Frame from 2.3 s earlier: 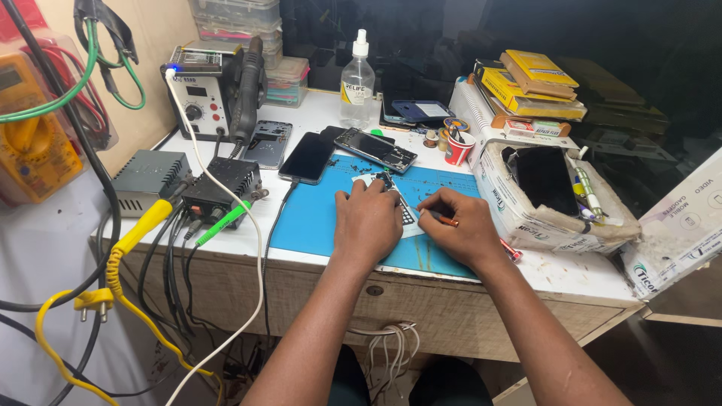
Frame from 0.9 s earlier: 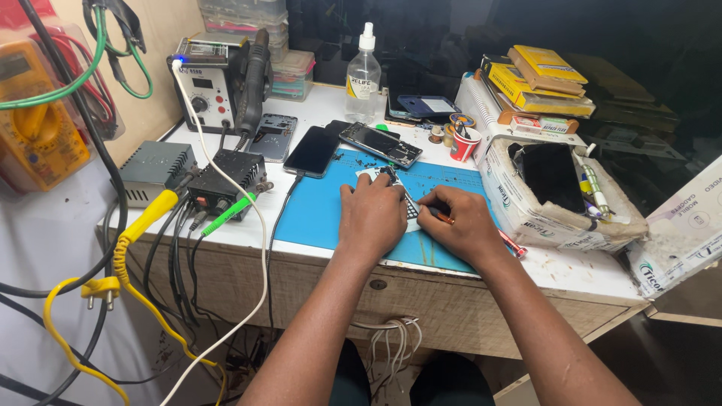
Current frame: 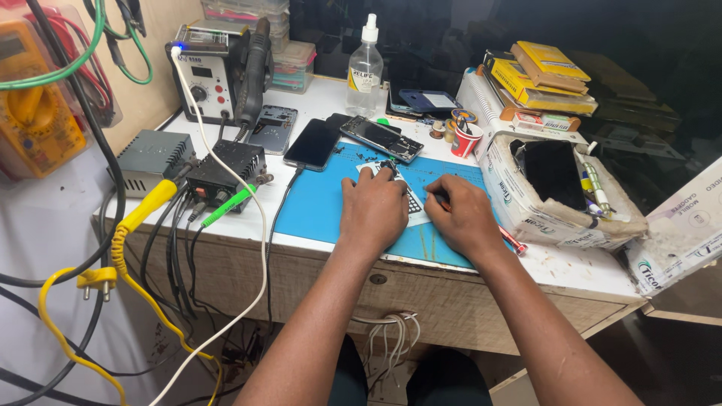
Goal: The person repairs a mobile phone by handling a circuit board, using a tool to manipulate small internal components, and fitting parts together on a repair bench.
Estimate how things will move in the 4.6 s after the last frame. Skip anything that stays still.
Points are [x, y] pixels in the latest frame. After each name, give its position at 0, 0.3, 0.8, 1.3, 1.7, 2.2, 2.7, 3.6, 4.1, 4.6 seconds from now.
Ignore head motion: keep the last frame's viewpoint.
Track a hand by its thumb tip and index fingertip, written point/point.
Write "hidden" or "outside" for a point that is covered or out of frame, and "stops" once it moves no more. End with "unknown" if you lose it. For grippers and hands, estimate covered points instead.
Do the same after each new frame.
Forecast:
orange-handled precision tool: [442, 202] [444, 205] [470, 199] [477, 189] [481, 188] [463, 198] [458, 205] [457, 202] [453, 206] [449, 203]
left hand: [403, 198]/[402, 193] [403, 198]/[400, 191] [420, 196]/[412, 194] [417, 191]/[412, 189] [422, 158]/[411, 155] [401, 202]/[393, 181] [405, 204]/[397, 188] [407, 206]/[398, 194] stops
right hand: [428, 198]/[431, 189] [427, 198]/[430, 189] [450, 189]/[448, 190] [461, 173]/[461, 177] [468, 172]/[467, 173] [443, 192]/[442, 184] [435, 204]/[439, 205] stops

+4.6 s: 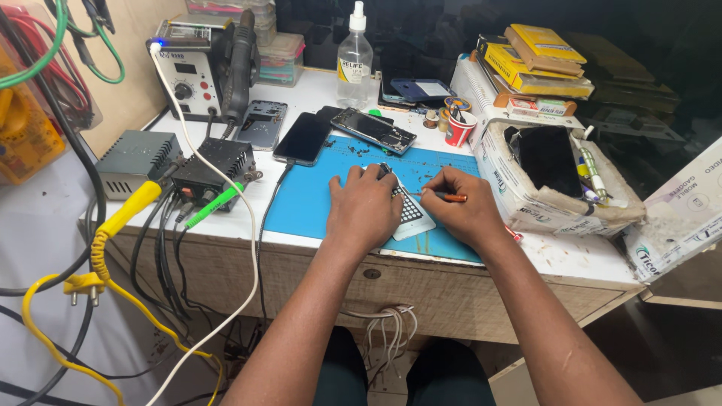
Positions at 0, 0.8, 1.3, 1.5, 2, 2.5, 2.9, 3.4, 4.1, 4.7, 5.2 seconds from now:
right hand: [426, 196]/[428, 195] [425, 199]/[422, 194] [426, 195]/[425, 191] [424, 199]/[424, 196] [425, 192]/[422, 190] [425, 194]/[424, 192] [424, 190]/[425, 187] [421, 188]/[421, 182] [419, 194]/[418, 189] stops

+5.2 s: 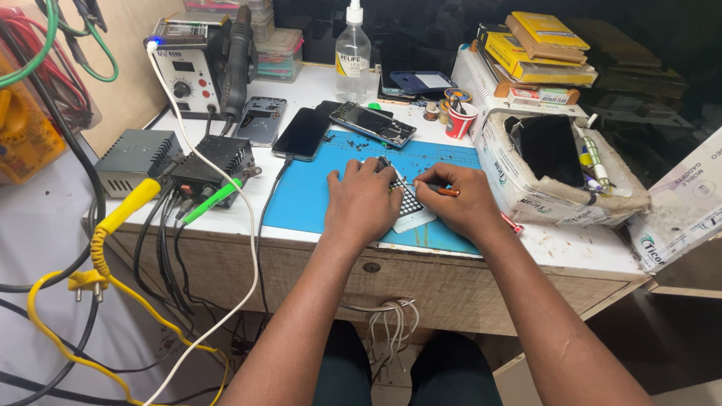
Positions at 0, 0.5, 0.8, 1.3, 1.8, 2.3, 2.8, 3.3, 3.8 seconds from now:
orange-handled precision tool: [440, 189] [440, 188] [440, 183] [439, 184] [459, 180] [463, 181] [476, 171] [469, 172] [465, 177]
left hand: [399, 193]/[390, 181] [399, 193]/[390, 180] [398, 193]/[391, 179] [398, 193]/[390, 178] [402, 193]/[394, 151] [408, 183]/[403, 181] [425, 163]/[409, 167] [427, 186]/[387, 150] [431, 211]/[399, 172]
right hand: [417, 187]/[420, 183] [418, 186]/[419, 181] [418, 180]/[420, 174] [419, 182]/[419, 176] [432, 173]/[433, 174] [436, 171]/[434, 171] [453, 154]/[456, 154] [447, 164]/[455, 152] [441, 167]/[445, 157]

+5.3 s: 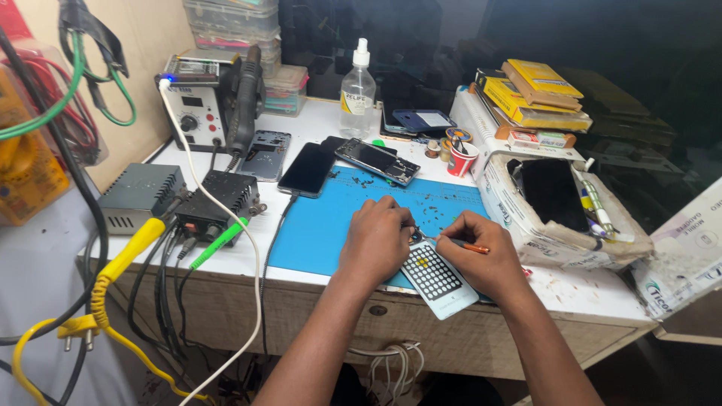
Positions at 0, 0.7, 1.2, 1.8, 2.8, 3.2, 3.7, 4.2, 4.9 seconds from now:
orange-handled precision tool: [466, 246] [456, 248] [466, 248] [465, 242] [462, 245] [458, 245] [457, 248] [453, 242] [452, 240]
left hand: [409, 230]/[411, 227] [409, 231]/[410, 227] [431, 259]/[405, 222] [431, 259]/[401, 228] [430, 259]/[403, 227] [426, 256]/[403, 227] stops
right hand: [441, 242]/[447, 244] [433, 243]/[441, 241] [441, 242]/[446, 240] [438, 234]/[443, 235] [437, 240]/[437, 234] [433, 242]/[434, 234] [434, 242]/[435, 234] [428, 236]/[430, 229] [428, 235]/[429, 228]

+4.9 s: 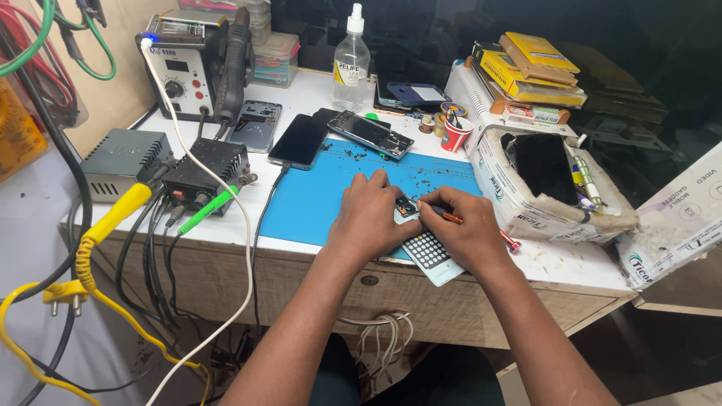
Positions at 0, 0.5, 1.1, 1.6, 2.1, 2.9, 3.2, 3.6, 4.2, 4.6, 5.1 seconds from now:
orange-handled precision tool: [444, 214] [448, 199] [465, 180] [469, 187] [454, 216] [448, 211] [453, 215] [451, 215] [450, 214] [452, 211] [457, 212]
right hand: [421, 208]/[423, 203] [423, 192]/[424, 184] [439, 171]/[452, 170] [440, 183]/[442, 175] [433, 212]/[433, 208] [428, 205]/[429, 197] [432, 211]/[432, 209] stops

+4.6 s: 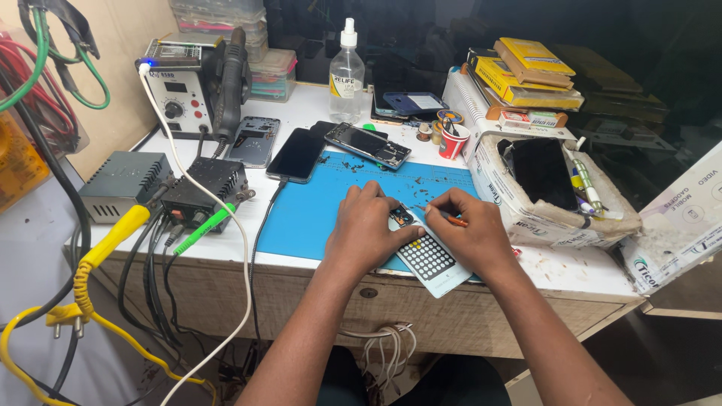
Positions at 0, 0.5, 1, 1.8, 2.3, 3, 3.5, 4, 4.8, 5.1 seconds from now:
orange-handled precision tool: [449, 218] [454, 218] [443, 212] [449, 179] [451, 202] [448, 213] [456, 211] [444, 215] stops
right hand: [428, 211]/[433, 209] [429, 212]/[432, 214] [417, 211]/[415, 200] [435, 184]/[435, 175] [425, 203]/[426, 202] [424, 210]/[429, 213] [428, 203]/[431, 203] [422, 213]/[425, 211] stops

